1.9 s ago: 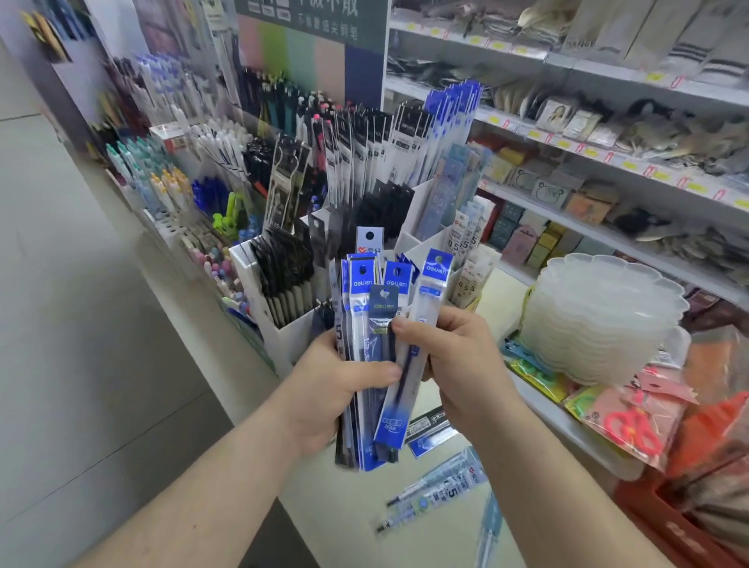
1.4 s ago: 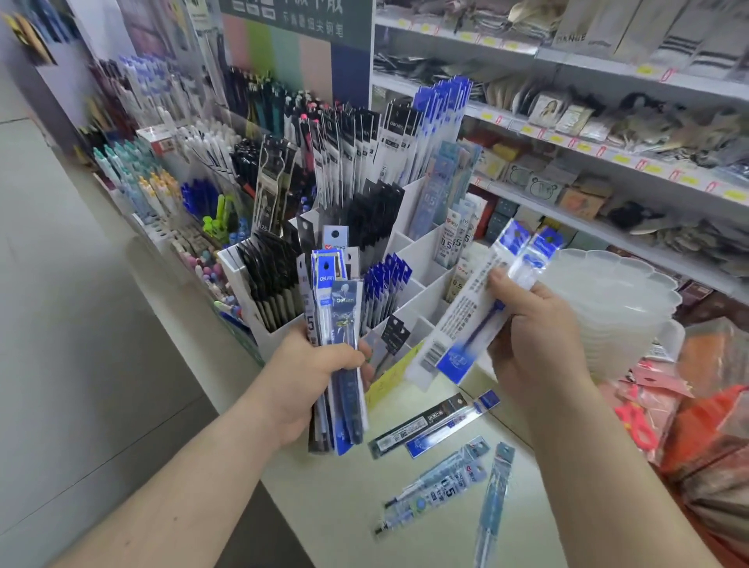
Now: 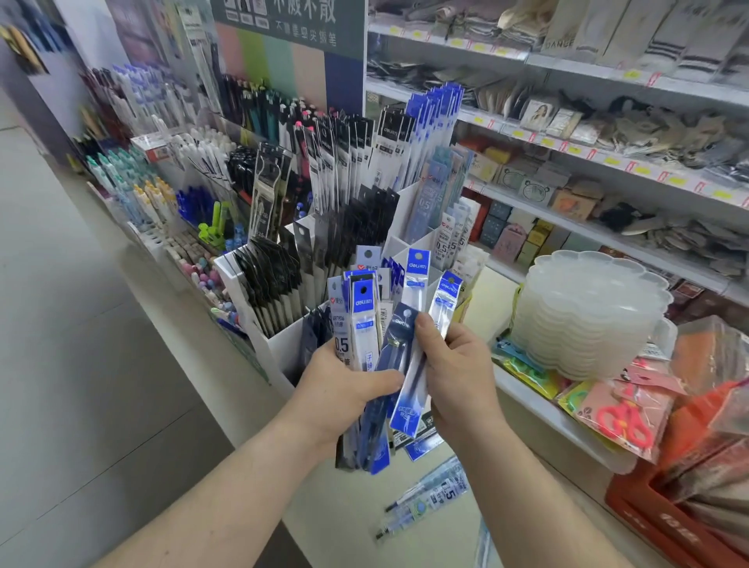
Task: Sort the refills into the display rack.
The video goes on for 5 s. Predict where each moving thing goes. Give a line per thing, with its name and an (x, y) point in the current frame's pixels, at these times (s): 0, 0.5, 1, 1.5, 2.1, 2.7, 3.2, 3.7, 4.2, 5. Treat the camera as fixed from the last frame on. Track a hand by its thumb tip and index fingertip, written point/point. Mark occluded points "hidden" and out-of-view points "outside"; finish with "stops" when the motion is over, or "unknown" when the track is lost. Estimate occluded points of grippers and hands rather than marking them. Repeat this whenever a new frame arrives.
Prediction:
bundle of assorted refill packs: (360, 369) (359, 366) (333, 303) (329, 280) (334, 291) (343, 301) (357, 323) (364, 350) (364, 362) (360, 354)
blue and white Deli refill packs: (426, 351) (432, 337) (468, 234) (447, 117) (429, 129) (431, 131) hidden hidden hidden hidden
dark navy refill pack: (386, 381) (382, 380) (361, 312) (357, 284) (359, 301) (367, 311) (383, 327) (440, 313) (450, 321) (453, 339)
blue and white Deli refill packs: hidden hidden hidden hidden hidden hidden (360, 306) (396, 348) (425, 371) (427, 387)
left hand: (398, 381)/(388, 349) (397, 377)/(394, 346) (372, 322)/(364, 292) (372, 291)/(361, 259) (375, 301)/(366, 269) (384, 309)/(374, 284) (398, 339)/(400, 308) (403, 352)/(401, 324) (400, 365)/(396, 332) (392, 342)/(385, 318)
right hand: (419, 315)/(405, 322) (428, 296)/(412, 313) (473, 221)/(464, 242) (438, 115)/(436, 137) (415, 160)/(420, 166) (393, 182)/(402, 195) (366, 298)/(371, 320) (389, 304)/(399, 307) (415, 322)/(401, 315) (405, 343)/(402, 332)

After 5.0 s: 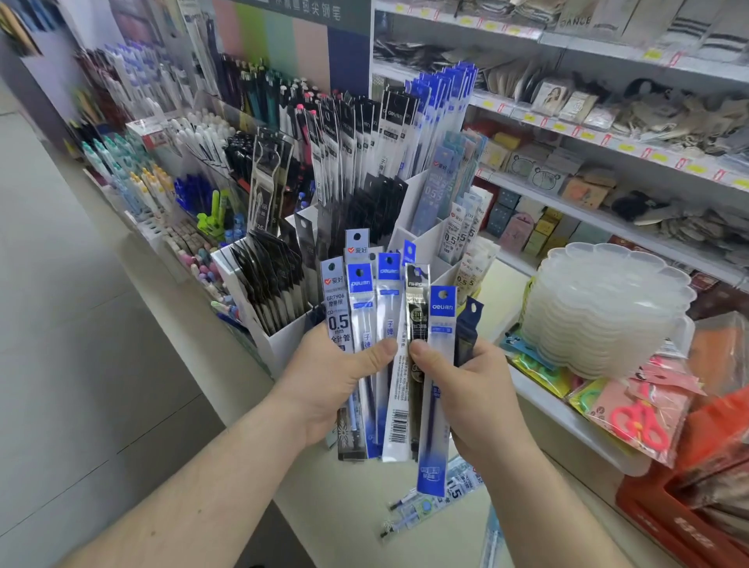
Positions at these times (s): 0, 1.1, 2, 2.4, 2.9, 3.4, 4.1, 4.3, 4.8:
bundle of assorted refill packs: (365, 355) (373, 372) (245, 309) (156, 306) (166, 281) (207, 279) (309, 313) (358, 330) (402, 344)
dark navy refill pack: (465, 340) (476, 359) (457, 201) (330, 121) (327, 171) (324, 227) (458, 285) (456, 297) (511, 298)
blue and white Deli refill packs: (437, 390) (445, 396) (414, 258) (295, 167) (278, 244) (303, 250) (426, 326) (424, 326) (461, 349)
black and gold refill pack: (417, 351) (429, 358) (384, 216) (278, 110) (255, 210) (253, 198) (252, 181) stops
light blue 0.5 refill pack: (341, 345) (338, 354) (194, 310) (99, 309) (122, 281) (169, 266) (286, 305) (342, 314) (388, 330)
left hand: (399, 343)/(392, 316) (401, 389)/(407, 346) (268, 331)/(263, 277) (190, 317)/(179, 269) (203, 291)/(181, 250) (222, 302)/(236, 252) (347, 328)/(346, 281) (403, 340)/(408, 292) (453, 349)/(442, 310)
right hand: (413, 344)/(410, 332) (427, 348)/(423, 337) (383, 206)/(389, 218) (273, 124)/(283, 143) (251, 207)/(274, 232) (280, 190)/(253, 211) (392, 267)/(406, 288) (399, 277)/(402, 302) (448, 264)/(448, 277)

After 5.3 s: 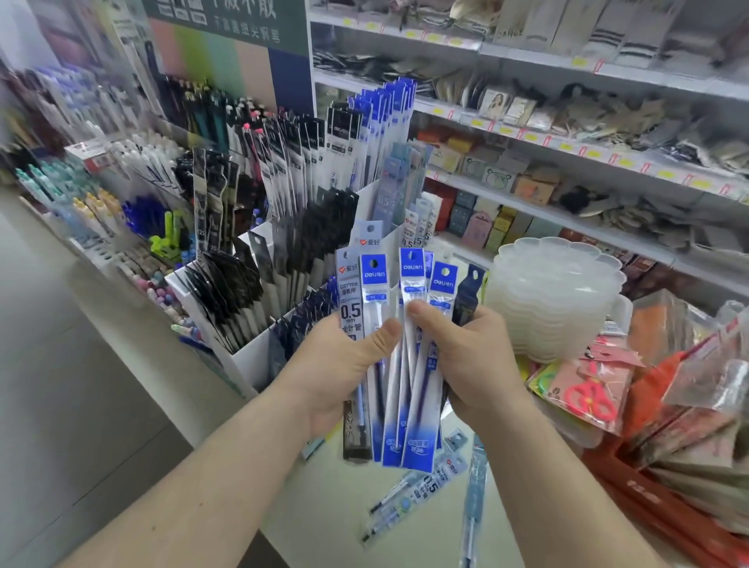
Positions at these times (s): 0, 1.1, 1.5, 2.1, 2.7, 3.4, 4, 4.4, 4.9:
bundle of assorted refill packs: (360, 351) (358, 343) (354, 347) (330, 334) (306, 323) (312, 339) (351, 366) (278, 334) (247, 347)
dark navy refill pack: (461, 316) (450, 316) (433, 315) (452, 318) (429, 182) (406, 214) (425, 340) (438, 328) (385, 299)
blue and white Deli refill packs: (421, 363) (412, 351) (397, 350) (407, 322) (400, 181) (367, 210) stops
light blue 0.5 refill pack: (352, 337) (351, 339) (347, 337) (322, 329) (298, 322) (302, 333) (336, 344) (271, 328) (242, 337)
left hand: (415, 313)/(403, 302) (400, 331)/(390, 308) (392, 356)/(391, 321) (372, 343)/(365, 314) (342, 321)/(331, 297) (353, 325)/(340, 325) (366, 355)/(384, 355) (292, 345)/(303, 304) (261, 352)/(271, 310)
right hand: (412, 304)/(408, 297) (403, 297)/(403, 291) (399, 281)/(392, 302) (407, 298)/(417, 306) (391, 176)/(397, 179) (368, 222)/(382, 225) (428, 298)/(382, 304) (435, 307)/(423, 309) (396, 279)/(387, 297)

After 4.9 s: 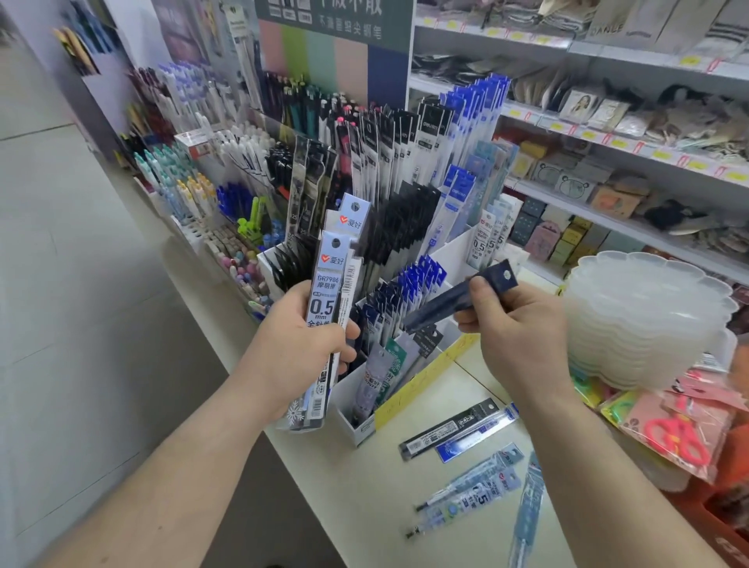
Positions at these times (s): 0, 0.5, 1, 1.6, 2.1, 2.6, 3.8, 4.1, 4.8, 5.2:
bundle of assorted refill packs: (324, 328) (329, 332) (363, 343) (400, 374) (407, 360) (417, 375) (407, 324) (428, 338) (399, 347) (328, 299)
dark navy refill pack: (460, 297) (391, 311) hidden hidden hidden hidden hidden hidden hidden hidden
black refill packs with barcodes: hidden hidden hidden (408, 378) (438, 374) (464, 388) (457, 387) (437, 405) (437, 366) (452, 249)
light blue 0.5 refill pack: (321, 319) (324, 324) (358, 328) (454, 350) (490, 353) (506, 359) (520, 355) (492, 346) (495, 332) (523, 235)
left hand: (336, 335)/(350, 296) (343, 338)/(358, 299) (391, 354)/(396, 310) (438, 381)/(450, 344) (457, 362)/(448, 333) (438, 361)/(468, 361) (420, 341)/(424, 326) (464, 355)/(443, 336) (439, 369)/(427, 330) (351, 305)/(342, 286)
right hand: (474, 279)/(464, 296) (389, 310)/(390, 316) (413, 331)/(405, 325) (444, 333)/(434, 330) (448, 334)/(442, 330) (466, 343)/(464, 351) (481, 343)/(490, 347) (450, 341)/(457, 336) (451, 323)/(452, 328) (475, 219)/(475, 237)

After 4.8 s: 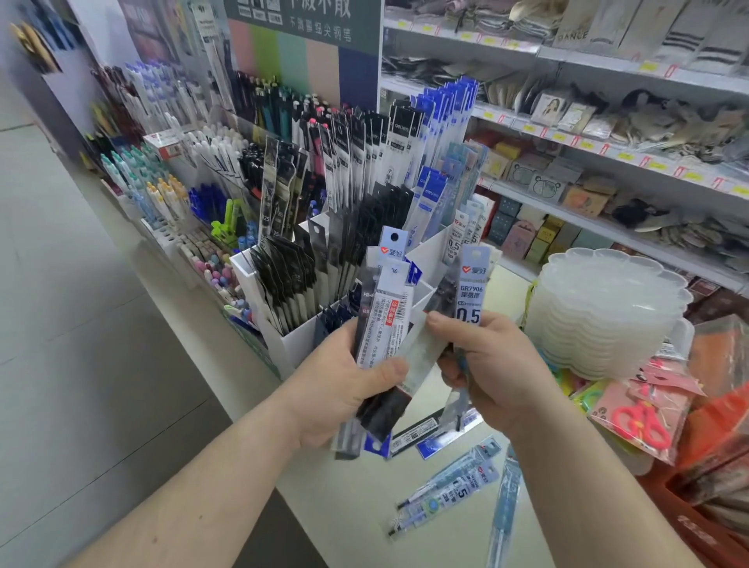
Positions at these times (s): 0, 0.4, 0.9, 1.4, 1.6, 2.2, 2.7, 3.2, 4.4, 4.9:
bundle of assorted refill packs: (374, 345) (302, 300) (249, 305) (265, 302) (285, 305) (351, 348) (365, 355) (328, 332) (337, 345) (398, 376)
black refill packs with barcodes: (412, 363) (424, 248) (358, 240) (337, 259) (339, 262) hidden hidden hidden hidden hidden
short blue-topped refill pack: hidden (321, 317) (272, 317) (284, 313) (303, 317) (411, 333) (415, 336) (470, 302) hidden hidden
light blue 0.5 refill pack: (467, 328) (490, 233) (399, 216) (345, 232) (340, 250) (478, 304) (453, 378) (523, 288) (432, 284) (456, 349)
left hand: (414, 366)/(402, 328) (325, 305)/(315, 287) (275, 303)/(264, 281) (287, 301)/(276, 281) (309, 302)/(297, 279) (379, 334)/(386, 326) (407, 362)/(398, 349) (359, 340)/(348, 330) (371, 341)/(361, 350) (407, 385)/(434, 371)
right hand: (425, 320)/(426, 325) (445, 218)/(445, 236) (355, 212)/(371, 236) (328, 249)/(350, 264) (323, 276)/(353, 284) (428, 297)/(430, 307) (432, 372)/(407, 351) (485, 274)/(481, 291) (410, 292)/(419, 311) (410, 350)/(414, 361)

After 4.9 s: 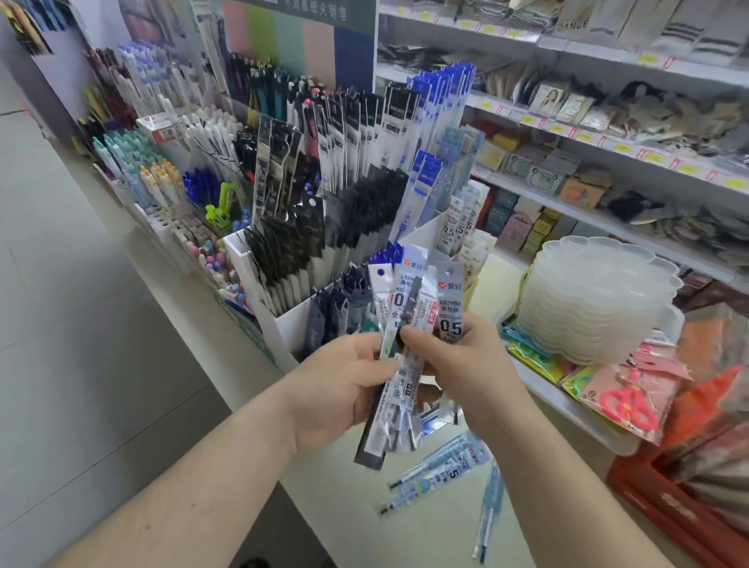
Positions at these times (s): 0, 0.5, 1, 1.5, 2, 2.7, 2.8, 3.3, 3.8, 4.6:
bundle of assorted refill packs: (392, 357) (414, 341) (407, 331) (417, 320) (396, 305) (434, 316) (449, 318) (463, 343) (442, 318) (427, 313)
light blue 0.5 refill pack: (449, 330) (486, 349) (514, 329) (507, 322) (524, 326) (533, 332) (528, 331) (525, 336) (572, 328) (520, 310)
left hand: (400, 365)/(428, 352) (429, 352)/(440, 348) (415, 320)/(434, 330) (421, 329)/(446, 341) (400, 309)/(419, 310) (448, 342)/(458, 338) (473, 369)/(460, 353) (478, 363)/(477, 378) (459, 336)/(482, 354) (443, 309)/(451, 324)
right hand: (404, 331)/(408, 342) (434, 337)/(431, 330) (467, 324)/(455, 331) (454, 311)/(449, 305) (467, 314)/(470, 333) (487, 302)/(481, 314) (483, 301)/(475, 311) (489, 308)/(492, 324) (519, 322)/(512, 312) (472, 297)/(475, 309)

